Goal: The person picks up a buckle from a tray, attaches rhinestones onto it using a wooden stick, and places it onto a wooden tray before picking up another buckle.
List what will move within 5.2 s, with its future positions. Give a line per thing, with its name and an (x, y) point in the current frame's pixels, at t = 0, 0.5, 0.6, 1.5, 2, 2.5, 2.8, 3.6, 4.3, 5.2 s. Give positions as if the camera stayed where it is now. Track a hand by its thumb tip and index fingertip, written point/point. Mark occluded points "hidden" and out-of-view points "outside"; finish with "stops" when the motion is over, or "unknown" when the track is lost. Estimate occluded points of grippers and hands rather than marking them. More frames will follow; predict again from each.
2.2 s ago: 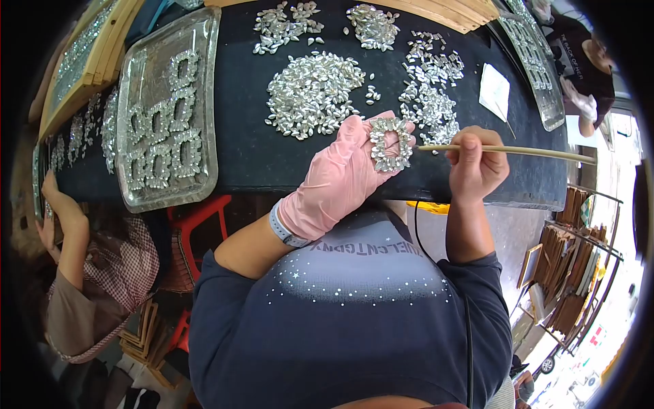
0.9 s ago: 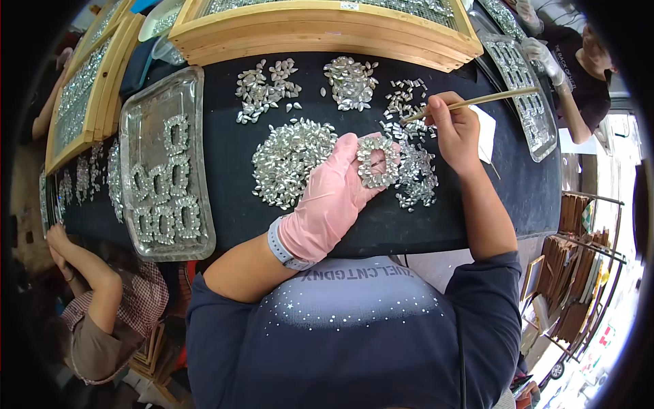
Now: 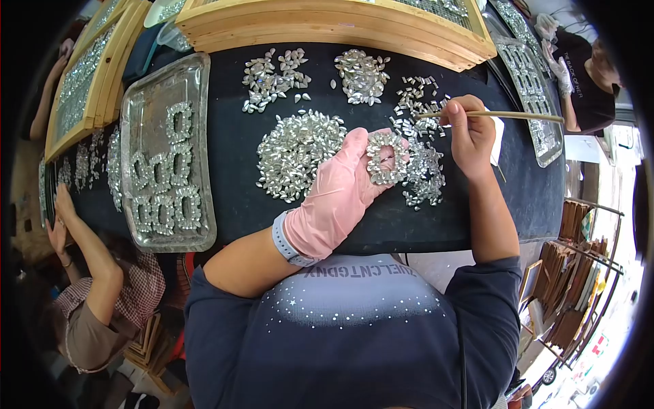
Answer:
rhinestone buckle: (387, 157) (386, 158) (385, 158) (386, 160) (390, 163) (391, 164) (390, 163) (387, 160) (386, 160) (375, 149)
wooden stick: (488, 113) (492, 153) (491, 157) (479, 107) (487, 150) (490, 133) (490, 91) (487, 100) (491, 98) (476, 191)
left hand: (360, 129)/(391, 134) (355, 129)/(390, 134) (356, 129)/(390, 134) (358, 131)/(391, 135) (361, 132)/(393, 139) (363, 133)/(398, 141) (363, 131)/(397, 139) (355, 129)/(392, 133) (355, 129)/(391, 133) (337, 121)/(378, 126)
right hand: (448, 103)/(445, 110) (453, 151)/(441, 151) (449, 156)/(439, 155) (445, 101)/(437, 109) (433, 140)/(431, 142) (447, 127)/(441, 130) (455, 78)/(449, 81) (445, 85)/(439, 86) (459, 82)/(448, 85) (422, 181)/(424, 169)

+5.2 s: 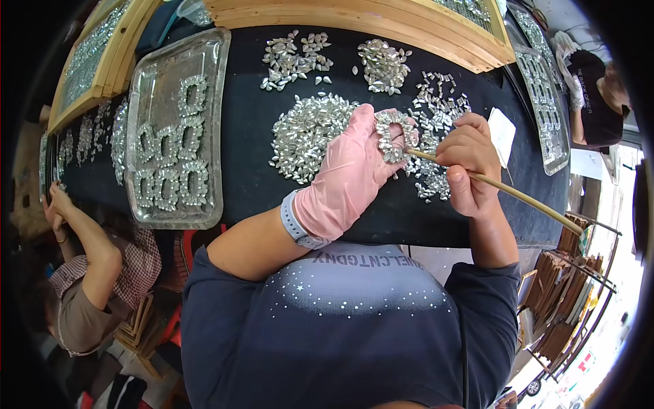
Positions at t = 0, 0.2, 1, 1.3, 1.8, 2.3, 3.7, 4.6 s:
rhinestone buckle: (395, 136) (396, 136) (402, 142) (403, 144) (403, 144) (402, 144) (402, 146) (381, 135)
wooden stick: (496, 184) (494, 188) (509, 110) (491, 99) (492, 99) (490, 99) (484, 76) (471, 85)
left hand: (361, 105)/(399, 114) (360, 105)/(399, 115) (372, 109)/(401, 119) (373, 111)/(408, 121) unknown
right hand: (446, 169)/(446, 159) (437, 174)/(440, 162) (482, 97)/(468, 97) (457, 86)/(449, 89) (459, 87)/(450, 89) (454, 86)/(448, 90) (440, 70)/(430, 76) (432, 84)/(420, 93)

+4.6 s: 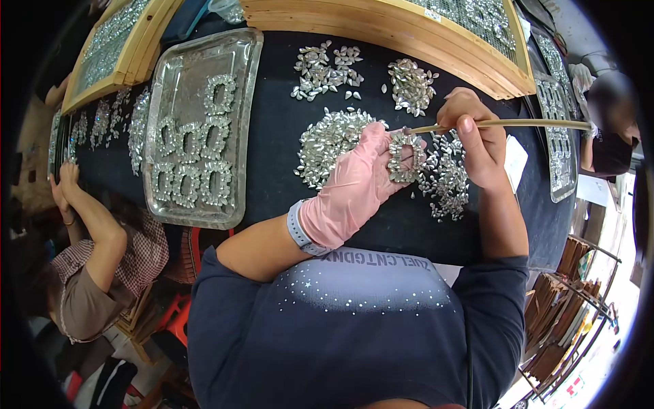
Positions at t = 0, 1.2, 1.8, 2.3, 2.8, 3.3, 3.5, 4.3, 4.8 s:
rhinestone buckle: (407, 157) (405, 158) (399, 151) (399, 151) (398, 150) (385, 139) (383, 137) (392, 144) (388, 141)
wooden stick: (498, 123) (481, 95) (497, 103) (495, 121) (492, 99) (494, 107) (495, 119) (482, 117) (494, 98)
left hand: (375, 122)/(413, 135) (373, 122)/(411, 135) (363, 119)/(403, 128) (361, 118)/(403, 127) (361, 118)/(402, 126) (346, 115)/(388, 117) (341, 112)/(386, 114) (353, 112)/(397, 119) (349, 114)/(391, 116)
right hand: (463, 119)/(449, 123) (441, 91)/(436, 98) (455, 95)/(446, 102) (447, 113)/(444, 119) (450, 93)/(442, 99) (458, 93)/(446, 99) (469, 113)/(454, 123) (455, 123)/(446, 138) (460, 85)/(450, 94)

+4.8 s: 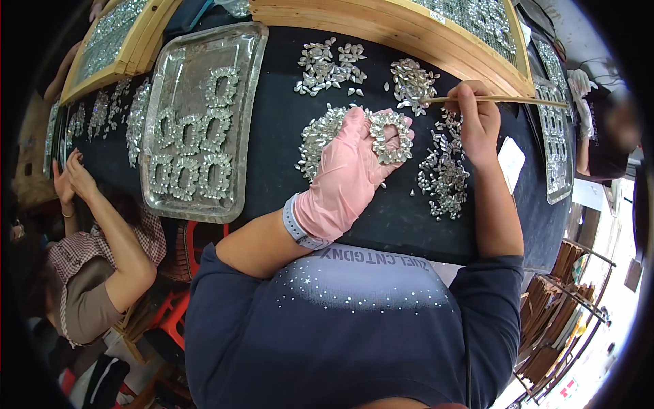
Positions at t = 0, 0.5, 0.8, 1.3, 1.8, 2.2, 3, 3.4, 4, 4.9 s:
rhinestone buckle: (390, 137) (386, 134) (386, 134) (387, 133) (388, 134) (373, 129) (358, 124) (349, 124) stops
wooden stick: (495, 99) (499, 108) (494, 105) (483, 166) (481, 151) (495, 120) (459, 130) (423, 34) (413, 33) (427, 70)
left hand: (353, 109)/(394, 114) (347, 107)/(388, 112) (348, 107)/(389, 111) (346, 106)/(388, 110) (348, 108)/(389, 111) (331, 99)/(375, 102) (317, 99)/(362, 99) (307, 101)/(350, 99) unknown
right hand: (463, 86)/(452, 94) (460, 94)/(449, 95) (455, 91)/(444, 95) (419, 155)/(424, 155) (442, 147)/(432, 148) (466, 106)/(449, 105) (397, 123)/(393, 125) (377, 40)/(374, 47) (369, 42)/(369, 50) (365, 82)/(371, 90)

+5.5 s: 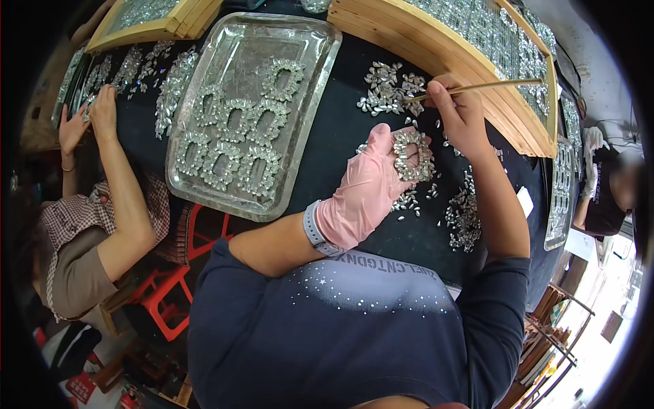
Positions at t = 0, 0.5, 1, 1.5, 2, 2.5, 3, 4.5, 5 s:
wooden stick: (475, 87) (512, 138) (508, 144) (509, 147) (468, 97) (520, 153) (513, 171) (487, 97) (455, 78)
right hand: (432, 86)/(428, 91) (476, 126)/(466, 131) (465, 135)/(460, 135) (465, 133)/(462, 132) (425, 92)/(423, 99) (481, 140)/(471, 146) (465, 160)/(462, 170) (444, 85)/(433, 92) (406, 75)/(403, 81)

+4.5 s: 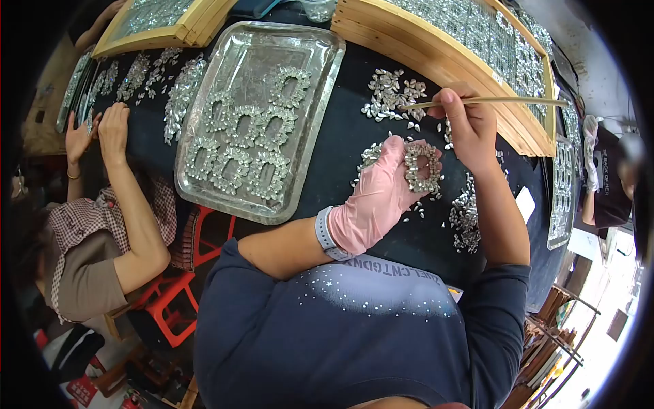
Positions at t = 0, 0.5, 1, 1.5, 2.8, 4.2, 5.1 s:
rhinestone buckle: (422, 167) (422, 167) (419, 160) (419, 159) (473, 174) hidden hidden
wooden stick: (484, 99) (454, 82) (513, 187) (502, 197) (567, 234) (577, 256) (576, 253)
left hand: (394, 136)/(428, 146) (394, 135)/(430, 146) (382, 131)/(420, 138) (384, 132)/(423, 139) (450, 128)/(487, 152) (529, 18)/(522, 21) (511, 3)/(506, 14)
right hand: (443, 90)/(434, 97) (408, 82)/(405, 87) (457, 172)/(456, 177) (433, 183)/(451, 187) (571, 226)/(557, 225) (581, 250)/(568, 250) (580, 246)/(567, 245)

